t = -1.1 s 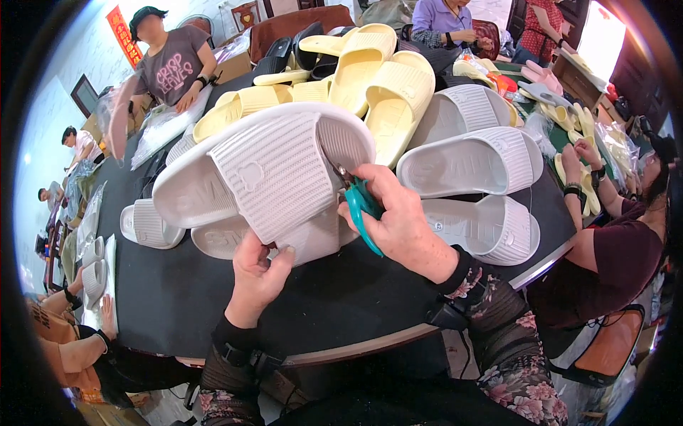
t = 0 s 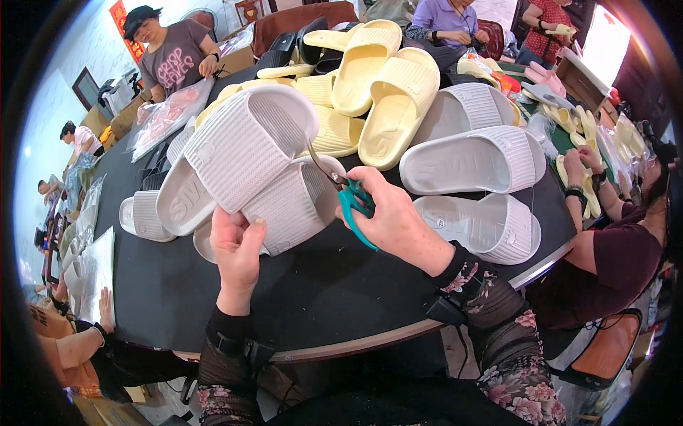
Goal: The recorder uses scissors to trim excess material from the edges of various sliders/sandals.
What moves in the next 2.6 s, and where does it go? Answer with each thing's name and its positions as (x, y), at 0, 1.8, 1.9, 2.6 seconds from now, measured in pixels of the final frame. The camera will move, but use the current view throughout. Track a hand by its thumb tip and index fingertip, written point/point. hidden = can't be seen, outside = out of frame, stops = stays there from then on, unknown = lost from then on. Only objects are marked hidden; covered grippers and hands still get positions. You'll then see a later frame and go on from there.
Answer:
teal-handled scissors: (350, 192) (360, 179) stops
right hand: (345, 208)/(352, 177) (368, 196)/(370, 159) (369, 196)/(370, 160) (375, 190)/(369, 164)

